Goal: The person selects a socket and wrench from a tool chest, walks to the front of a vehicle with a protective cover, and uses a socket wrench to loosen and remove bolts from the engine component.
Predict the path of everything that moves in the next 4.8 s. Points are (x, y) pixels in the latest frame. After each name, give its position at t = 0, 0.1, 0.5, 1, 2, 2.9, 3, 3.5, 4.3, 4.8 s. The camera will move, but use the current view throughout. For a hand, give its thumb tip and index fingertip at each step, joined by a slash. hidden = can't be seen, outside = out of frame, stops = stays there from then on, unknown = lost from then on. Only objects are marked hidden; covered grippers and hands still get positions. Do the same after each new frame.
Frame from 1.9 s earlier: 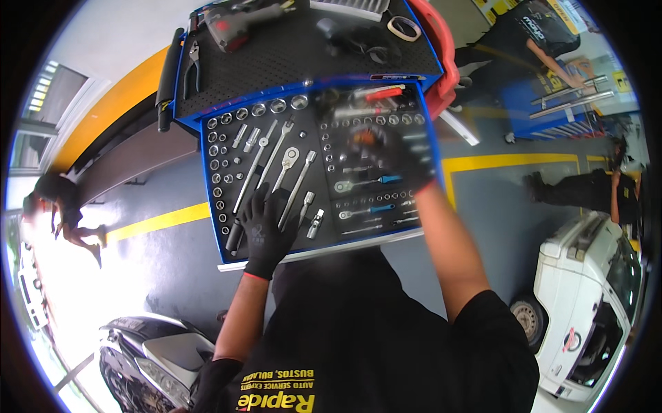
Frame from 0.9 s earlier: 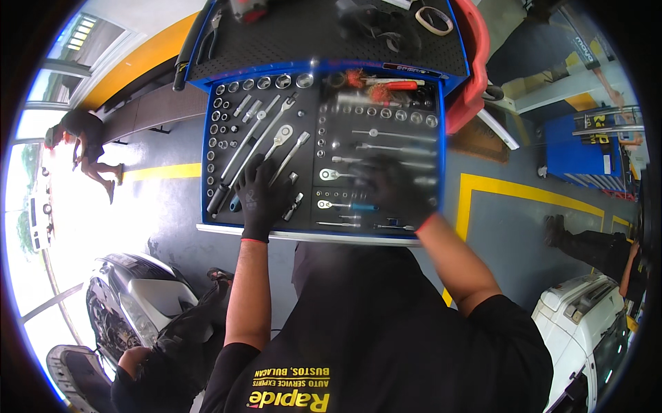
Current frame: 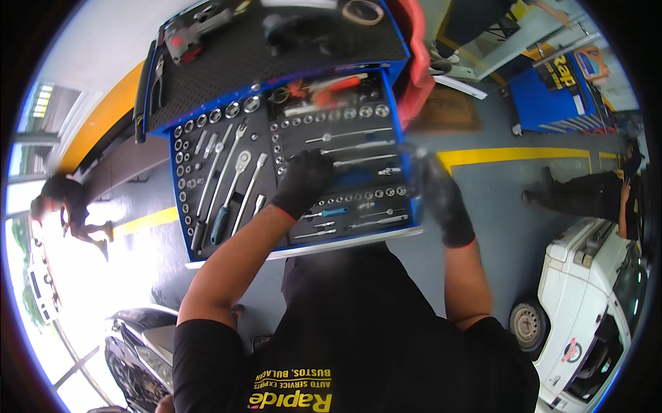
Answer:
blue-handled ratchet wrench: (414, 181) (417, 190) (370, 205) (368, 188) (389, 218) stops
short chrome extension with socket: hidden hidden (342, 187) (334, 189) (356, 201) (363, 204) (364, 205) (360, 205) stops
long chrome extension bar: (364, 159) (364, 159) (364, 159) (364, 159) (364, 159) (249, 149) (245, 149) (197, 148) (171, 166) (196, 152)
left hand: (324, 171)/(325, 168) (319, 174)/(322, 169) (328, 168)/(339, 171) (330, 168)/(329, 170) (272, 116)/(264, 114) (368, 165)/(365, 163) (367, 165)/(365, 163) (209, 164)/(201, 154) (182, 172)/(189, 173) (201, 159)/(194, 158)
right hand: (431, 154)/(405, 149) (434, 161)/(406, 156) (366, 203)/(364, 198) (355, 206)/(346, 185) (363, 228)/(370, 210) (370, 229)/(375, 213) (370, 230)/(375, 214) (364, 230)/(372, 219) (362, 226)/(371, 216) (364, 224)/(371, 213)

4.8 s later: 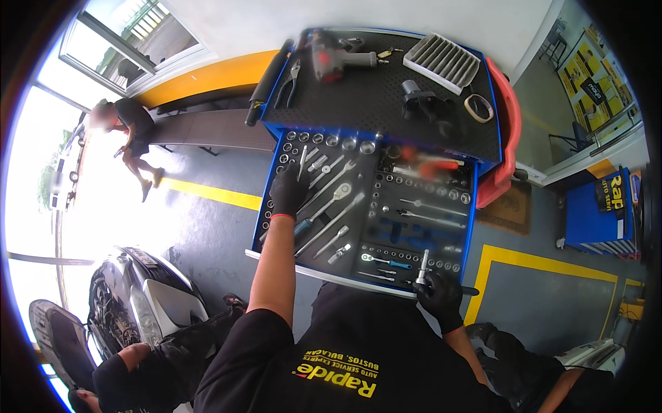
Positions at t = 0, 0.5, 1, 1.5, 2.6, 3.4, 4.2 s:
blue-handled ratchet wrench: (443, 289) (439, 288) (440, 288) (443, 287) (249, 262) hidden hidden
short chrome extension with socket: (424, 264) (423, 264) (423, 263) (424, 262) (246, 274) hidden hidden
long chrome extension bar: (302, 162) (296, 162) (302, 164) (312, 230) (223, 299) (184, 242) (169, 180)
black Valvoline fender cover: (268, 82) (268, 82) (268, 82) (268, 82) (268, 82) (279, 125) (235, 130)
blue socket drawer: (367, 212) (367, 212) (367, 212) (368, 215) (274, 238) hidden hidden
left hand: (303, 170)/(296, 165) (297, 174)/(287, 167) (303, 172)/(293, 168) (310, 240)/(309, 227) (235, 299)/(240, 302) (193, 249)/(193, 253) (175, 187)/(175, 191)
right hand: (418, 284)/(428, 278) (417, 285)/(428, 275) (416, 287)/(428, 275) (420, 283)/(430, 273) (244, 273)/(251, 265) (266, 139)/(274, 138) (217, 108)/(225, 98)

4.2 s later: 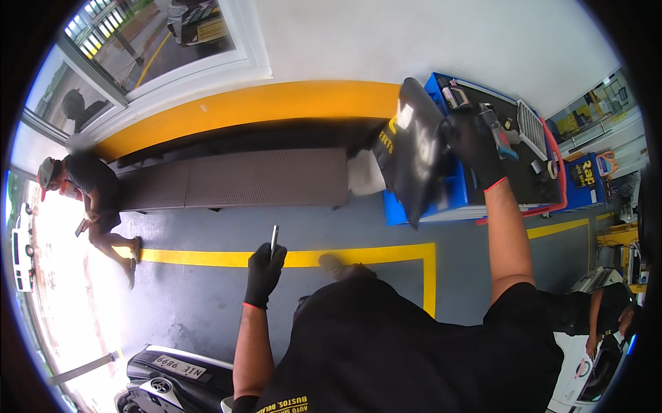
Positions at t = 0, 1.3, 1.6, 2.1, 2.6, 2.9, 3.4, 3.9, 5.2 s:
blue-handled ratchet wrench: hidden (131, 320) (102, 319) (87, 310) (89, 331) (83, 336) (101, 321) hidden hidden
short chrome extension with socket: hidden hidden (106, 314) (89, 304) hidden hidden hidden hidden hidden
long chrome extension bar: (274, 241) (131, 393) (149, 391) (173, 388) (119, 367) (113, 365) (102, 351) (103, 360) hidden
black Valvoline fender cover: (414, 150) (144, 364) (136, 365) (126, 348) (122, 366) (120, 369) (112, 342) (107, 350) (129, 366)
left hand: (283, 249)/(281, 255) (138, 395)/(138, 396) (154, 394)/(157, 399) (170, 382)/(170, 378) (118, 360)/(118, 358) (110, 359)/(111, 356) (100, 348)/(103, 345) (100, 356)/(104, 355) (162, 398)/(155, 393)
right hand: (442, 123)/(449, 113) (125, 329)/(129, 331) (104, 330)/(106, 336) (87, 314)/(90, 316) (96, 344)/(96, 337) (103, 353)/(101, 344) (102, 332)/(107, 334) (101, 349)/(106, 350) (98, 330)/(102, 335)

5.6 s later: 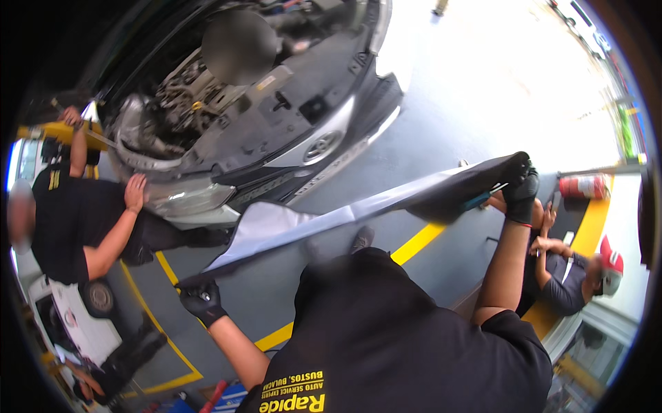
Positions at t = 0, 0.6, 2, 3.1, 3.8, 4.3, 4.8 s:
blue-handled ratchet wrench: (488, 193) (415, 84) (359, 98) hidden (327, 97) (305, 85) (318, 100)
long chrome extension bar: hidden hidden (250, 152) (206, 107) (281, 91) (279, 97) (278, 101)
black Valvoline fender cover: (357, 212) (291, 161) (307, 155) (277, 129) (273, 139) stops
left hand: (180, 278)/(183, 288) (160, 216)/(160, 223) (260, 165)/(249, 159) (211, 120)/(205, 116) (288, 102)/(286, 92) (283, 112)/(278, 105) (266, 127)/(264, 126)
right hand: (523, 156)/(523, 161) (411, 59)/(408, 53) (331, 87)/(328, 82) (322, 30)/(321, 29) (317, 87)/(309, 84) (303, 87)/(301, 78) (301, 84)/(304, 85)

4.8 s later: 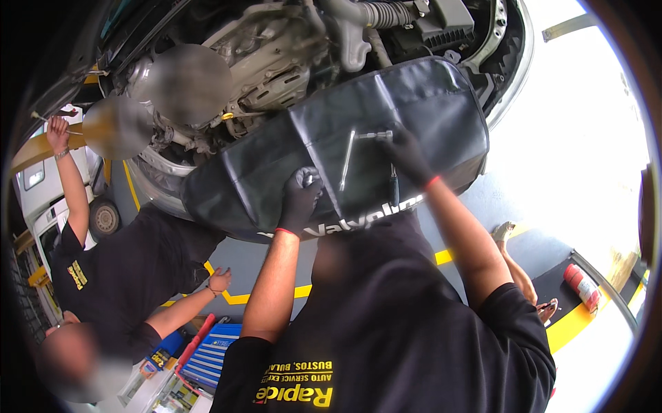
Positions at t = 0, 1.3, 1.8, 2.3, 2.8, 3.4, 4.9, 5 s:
blue-handled ratchet wrench: (393, 170) hidden hidden hidden (258, 128) (250, 107) hidden hidden
left hand: (323, 176)/(321, 169) (301, 114)/(315, 113) (316, 157)/(313, 155) (290, 200)/(296, 192) (258, 153)/(272, 155) (251, 135)/(263, 136) (267, 141)/(261, 137) (268, 144)/(262, 139)
right hand: (380, 137)/(382, 138) (327, 127)/(334, 125) (324, 166)/(327, 165) (286, 197)/(289, 185) (253, 143)/(258, 130) (247, 112)/(247, 101) (221, 20)/(229, 11) (215, 38)/(227, 27)

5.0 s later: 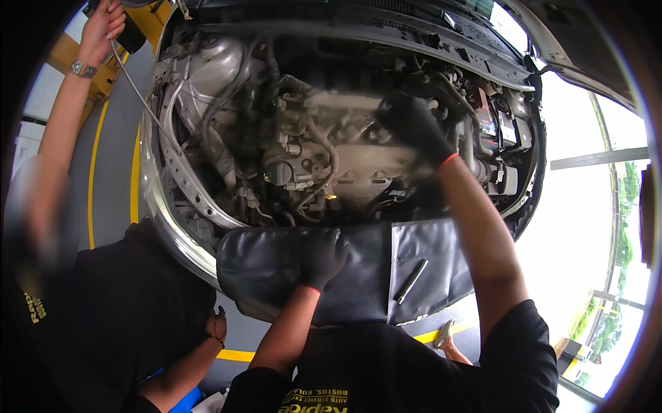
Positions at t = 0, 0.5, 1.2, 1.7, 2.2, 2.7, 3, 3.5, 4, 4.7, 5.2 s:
blue-handled ratchet wrench: hidden (352, 121) (353, 136) (373, 152) (377, 149) (354, 134) (356, 129) (354, 126) (364, 141) (349, 111) (359, 122)
left hand: (345, 241)/(338, 233) (340, 191)/(328, 179) (335, 132)/(329, 125) (348, 129)/(343, 125) (343, 128)/(341, 124) (348, 125)/(346, 111) (348, 123)/(347, 112) (346, 116)/(342, 109) (341, 123)/(350, 103) (346, 126)/(342, 100) (343, 126)/(342, 104)
right hand: (377, 113)/(389, 110) (337, 122)/(345, 114) (340, 138)/(339, 113) (352, 132)/(341, 116) (351, 130)/(344, 108) (351, 139)/(358, 129) (358, 140)/(358, 128) (357, 132)/(357, 124) (367, 152)/(371, 146) (378, 107)/(376, 99) (359, 126)/(353, 111)

